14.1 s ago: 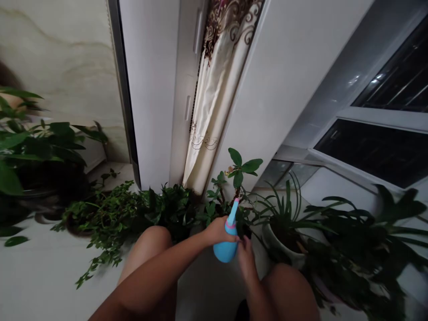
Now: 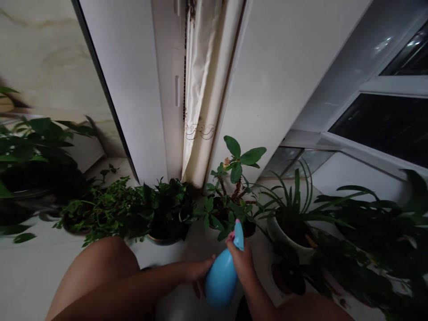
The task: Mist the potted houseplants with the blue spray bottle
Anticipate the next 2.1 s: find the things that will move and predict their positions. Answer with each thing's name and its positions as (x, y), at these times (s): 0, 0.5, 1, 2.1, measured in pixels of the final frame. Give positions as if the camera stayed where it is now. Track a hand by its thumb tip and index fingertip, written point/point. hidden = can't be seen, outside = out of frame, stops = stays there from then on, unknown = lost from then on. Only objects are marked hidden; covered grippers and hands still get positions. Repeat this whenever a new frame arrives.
blue spray bottle: (223, 271) (218, 263) (209, 277) (200, 260)
right hand: (230, 237)/(229, 233) (220, 253)/(231, 229) (223, 277)/(212, 272) (226, 278)/(210, 278)

